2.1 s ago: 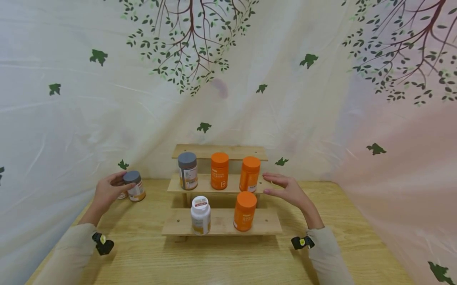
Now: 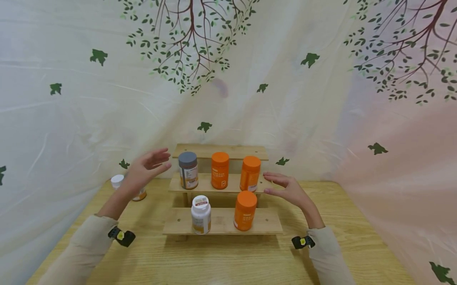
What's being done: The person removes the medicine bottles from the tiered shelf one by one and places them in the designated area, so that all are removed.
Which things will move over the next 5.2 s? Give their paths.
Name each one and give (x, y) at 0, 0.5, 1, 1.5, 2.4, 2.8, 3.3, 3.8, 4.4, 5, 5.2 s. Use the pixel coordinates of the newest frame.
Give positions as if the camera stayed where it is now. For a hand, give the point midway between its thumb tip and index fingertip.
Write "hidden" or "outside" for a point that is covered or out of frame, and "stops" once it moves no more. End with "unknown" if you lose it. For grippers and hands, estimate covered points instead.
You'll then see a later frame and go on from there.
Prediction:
grey-capped medicine bottle: (189, 170) (189, 170) (189, 170) (189, 170) (188, 170) (188, 170) (188, 170) (188, 170) (182, 169) (167, 168) (163, 169)
left hand: (170, 156) (180, 162) (183, 164) (185, 165) (186, 165) (187, 166) (187, 167) (186, 167) (180, 165) (165, 162) (162, 163)

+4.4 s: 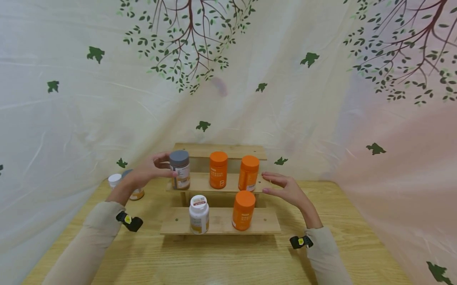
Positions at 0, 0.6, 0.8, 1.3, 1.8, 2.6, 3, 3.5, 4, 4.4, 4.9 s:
grey-capped medicine bottle: (180, 169) (165, 168) (161, 169) (154, 171) (151, 172) (153, 176) (155, 179) (155, 180) stops
left hand: (178, 165) (163, 162) (160, 163) (153, 167) (150, 168) (153, 173) (155, 174) (155, 176) stops

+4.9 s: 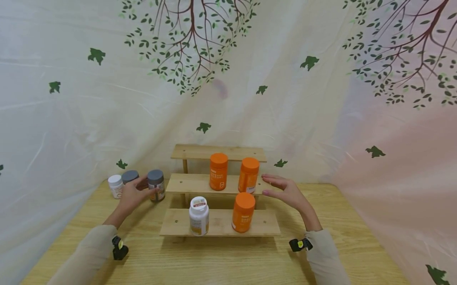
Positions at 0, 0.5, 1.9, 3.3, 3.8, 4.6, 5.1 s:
left hand: (155, 181) (154, 182) (153, 175) (183, 157) (197, 158) (209, 161) (215, 165)

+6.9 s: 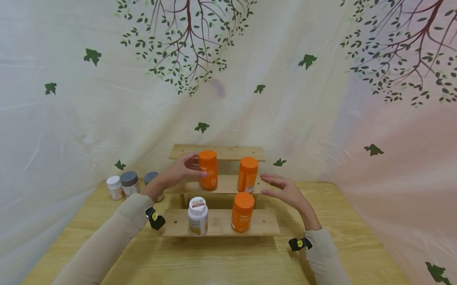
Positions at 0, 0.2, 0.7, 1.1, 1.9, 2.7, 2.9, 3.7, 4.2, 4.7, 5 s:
wide orange medicine bottle: (208, 170) (203, 168) (185, 166) (165, 163) (136, 171) (113, 190) (111, 194) (113, 200) (114, 203) stops
left hand: (207, 165) (202, 164) (184, 162) (163, 159) (135, 169) (113, 187) (112, 189) (113, 195) (114, 199) stops

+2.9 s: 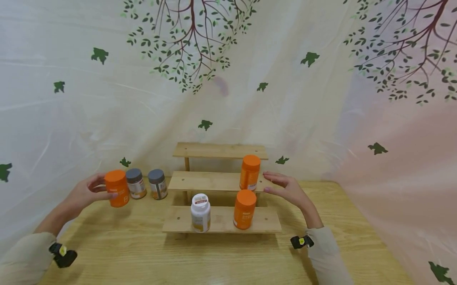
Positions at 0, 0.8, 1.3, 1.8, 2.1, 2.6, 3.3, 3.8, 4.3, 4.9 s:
wide orange medicine bottle: (117, 188) (119, 195) (119, 197) (119, 198) (120, 199) (119, 199) (122, 193) stops
left hand: (117, 186) (118, 192) (119, 195) (120, 196) (120, 197) (119, 196) (119, 182) (142, 166) (179, 159) (216, 155)

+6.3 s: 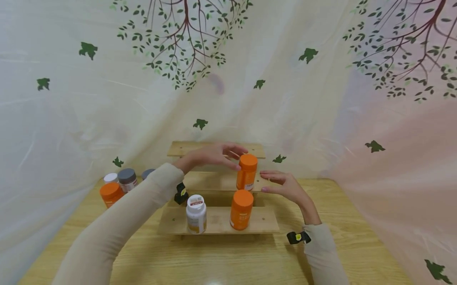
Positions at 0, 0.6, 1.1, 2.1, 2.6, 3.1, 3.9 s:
slim orange medicine bottle: (246, 172) (247, 172) (246, 172) (230, 168) (216, 162) (202, 162) (168, 164)
left hand: (245, 161) (248, 164) (250, 164) (234, 160) (218, 150) (204, 151) (169, 152)

